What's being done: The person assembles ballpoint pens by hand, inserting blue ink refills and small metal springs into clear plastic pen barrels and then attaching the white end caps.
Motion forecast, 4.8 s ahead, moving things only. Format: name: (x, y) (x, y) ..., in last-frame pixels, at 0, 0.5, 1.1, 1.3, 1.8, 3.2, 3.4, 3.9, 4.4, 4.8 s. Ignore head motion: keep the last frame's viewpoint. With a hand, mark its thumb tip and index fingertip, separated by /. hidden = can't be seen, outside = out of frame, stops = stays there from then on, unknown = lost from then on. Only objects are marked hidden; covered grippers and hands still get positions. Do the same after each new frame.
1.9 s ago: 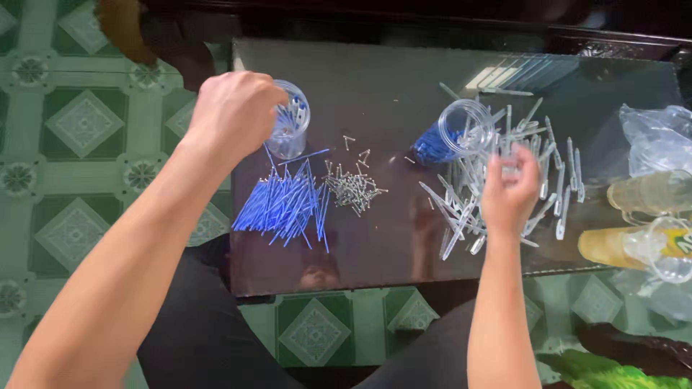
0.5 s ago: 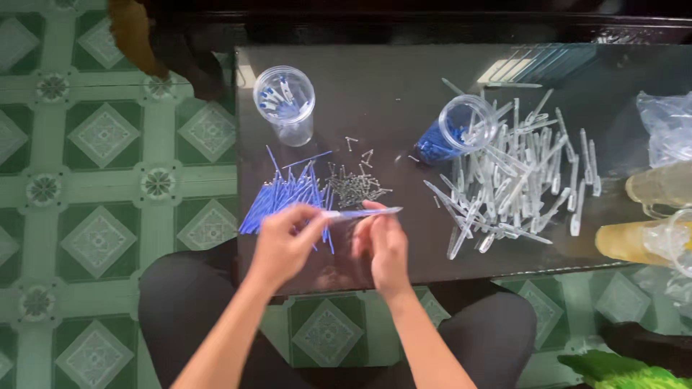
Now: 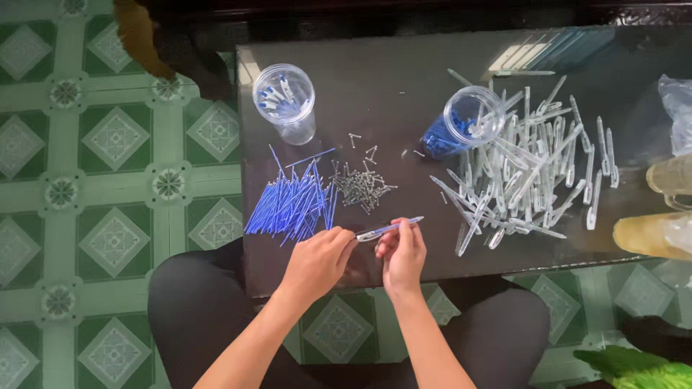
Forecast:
clear plastic jar: (287, 104) (287, 104) (287, 104) (287, 104) (287, 104) (296, 103) (295, 95) (346, 102) (407, 79) (407, 59)
bunch of assembled pens: (282, 100) (282, 100) (282, 100) (282, 100) (282, 100) (294, 108) (288, 96) (335, 106) (321, 116) (330, 114)
clear pen barrel: (388, 228) (412, 215) (448, 171) (391, 190) (389, 185) (515, 162) hidden hidden hidden hidden
blue ink refill: (388, 228) (368, 233) (356, 211) (344, 211) (270, 215) hidden hidden hidden hidden hidden
left hand: (352, 245)/(350, 246) (341, 243)/(352, 248) (334, 228)/(343, 230) (323, 227)/(329, 229) (277, 217)/(278, 219) (317, 124)/(285, 59) (287, 88)/(256, 55) (284, 82)/(318, 94) (294, 81)/(299, 101) (328, 102)/(306, 96)
right hand: (404, 221)/(392, 224) (424, 207)/(408, 211) (463, 154)/(447, 156) (376, 196)/(371, 192) (372, 190)/(381, 199) (512, 166)/(525, 155) (483, 192)/(479, 188) (360, 97)/(395, 84) (403, 79)/(457, 56) (395, 81)/(443, 24)

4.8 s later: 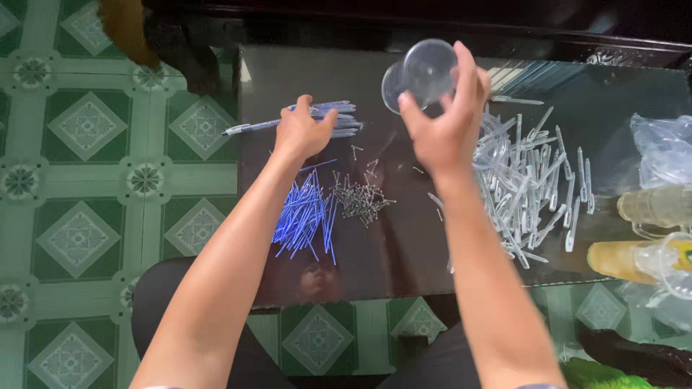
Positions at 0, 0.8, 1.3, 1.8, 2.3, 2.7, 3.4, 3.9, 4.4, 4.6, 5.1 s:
clear plastic jar: (419, 76) (438, 72) stops
clear pen barrel: (254, 126) (268, 125) (313, 197) (385, 245) (379, 244) (383, 256) (383, 249) (384, 248) (404, 239) (411, 239) (391, 240)
left hand: (334, 108)/(309, 100) (259, 133)/(263, 113) (295, 217)/(298, 207) (347, 263)/(337, 261) (342, 255)/(341, 265) (337, 257)/(334, 275) (342, 263)/(337, 263) (341, 261)/(338, 278) (343, 261)/(349, 260) (346, 266)/(353, 263) (347, 262)/(347, 262)
right hand: (407, 96)/(460, 47) (462, 86)/(461, 87) (363, 255)/(359, 232) (393, 227)/(379, 239) (391, 228)/(375, 236) (395, 237)/(375, 249) (398, 232)/(381, 241) (398, 231)/(381, 239) (417, 224)/(401, 231) (423, 223)/(407, 230) (407, 223)/(391, 231)

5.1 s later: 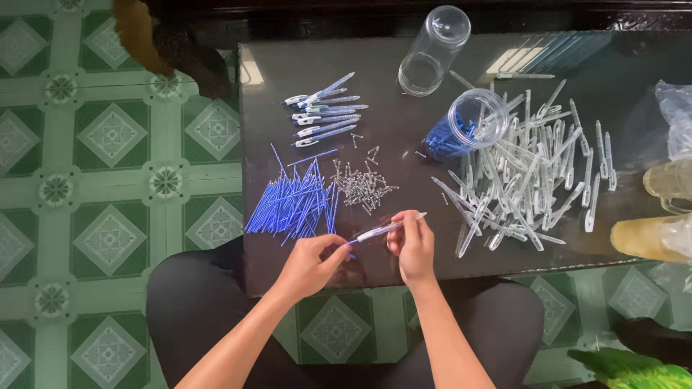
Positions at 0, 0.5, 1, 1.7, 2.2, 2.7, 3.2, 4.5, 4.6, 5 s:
clear pen barrel: (390, 227) (415, 230) (391, 210) (514, 136) (518, 161) hidden hidden hidden hidden hidden
blue ink refill: (368, 236) (320, 205) (285, 216) hidden hidden hidden hidden hidden hidden hidden
blue pen plunger: (348, 244) (349, 241) (349, 241) (494, 104) hidden hidden hidden hidden hidden hidden
clear pen barrel: (329, 89) (329, 89) (329, 89) (329, 89) (329, 89) (338, 65) (367, 234) (415, 224) (415, 224) (404, 225)
blue ink refill: hidden hidden hidden hidden hidden (338, 66) (369, 232) (368, 246) (366, 246) (361, 244)
left hand: (348, 251)/(350, 251) (300, 223)/(305, 221) (293, 221)/(297, 220) (292, 221)/(287, 216) (310, 159)/(305, 156) (315, 98)/(314, 100) (340, 259)/(346, 243) (339, 259)/(348, 260) (337, 259)/(346, 261) (344, 261)/(349, 259)
right hand: (411, 210)/(395, 220) (433, 206)/(415, 219) (374, 205)/(374, 192) (484, 121)/(487, 125) (526, 165)/(533, 157) (445, 211)/(439, 209) (387, 205)/(380, 221) (449, 197)/(424, 211) (449, 197)/(424, 211) (441, 198)/(416, 214)

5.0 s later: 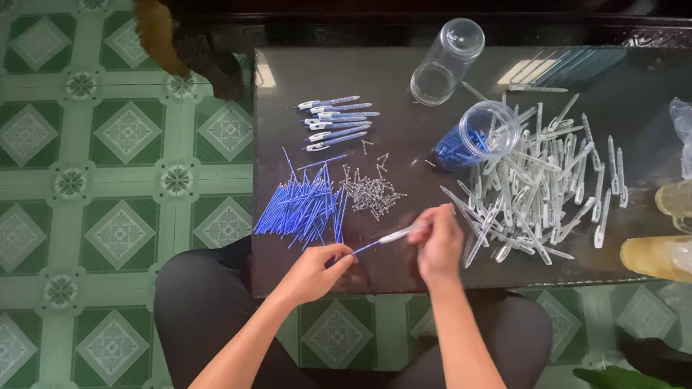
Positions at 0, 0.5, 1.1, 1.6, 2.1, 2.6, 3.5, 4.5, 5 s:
clear pen barrel: (412, 229) (426, 225) (405, 240) (385, 241) (368, 248) (458, 218) (543, 182) hidden hidden
blue ink refill: (369, 246) (347, 217) (294, 218) (282, 219) hidden hidden hidden hidden hidden
blue pen plunger: hidden hidden hidden hidden (349, 240) (415, 195) hidden hidden hidden
clear pen barrel: (336, 142) (336, 142) (336, 142) (336, 142) (336, 142) (336, 142) (341, 139) (395, 244) (390, 248)
blue ink refill: hidden hidden hidden hidden hidden hidden (341, 139) (395, 244) (390, 248)
left hand: (351, 262)/(356, 261) (329, 237)/(336, 234) (303, 218)/(302, 215) (289, 226)/(283, 227) (294, 231)/(292, 228) (340, 244)/(338, 226) (314, 154)/(313, 151) (358, 262)/(360, 258) (352, 262)/(353, 276)
right hand: (450, 204)/(424, 219) (466, 200)/(438, 211) (397, 220)/(389, 229) (371, 230)/(366, 241) (346, 241)/(347, 236) (430, 197)/(426, 202) (550, 200)/(564, 197) (414, 227)/(398, 238) (406, 231)/(389, 244)

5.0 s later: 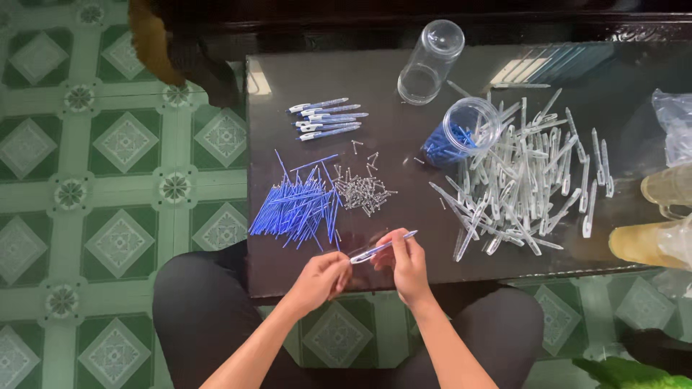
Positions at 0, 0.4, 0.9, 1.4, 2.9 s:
clear pen barrel: (383, 247) (387, 245) (438, 239) (404, 223) hidden
blue ink refill: (383, 247) (384, 246) (359, 244) (343, 231) hidden
blue pen plunger: hidden hidden hidden (311, 247) (346, 245)
left hand: (346, 262)/(348, 276) (350, 261)/(361, 251) (339, 256)/(345, 258) (328, 245)/(333, 245) (350, 254)/(340, 239)
right hand: (398, 230)/(382, 243) (404, 229)/(387, 241) (463, 215)/(442, 227) (384, 224)/(383, 224) (356, 237)/(354, 231)

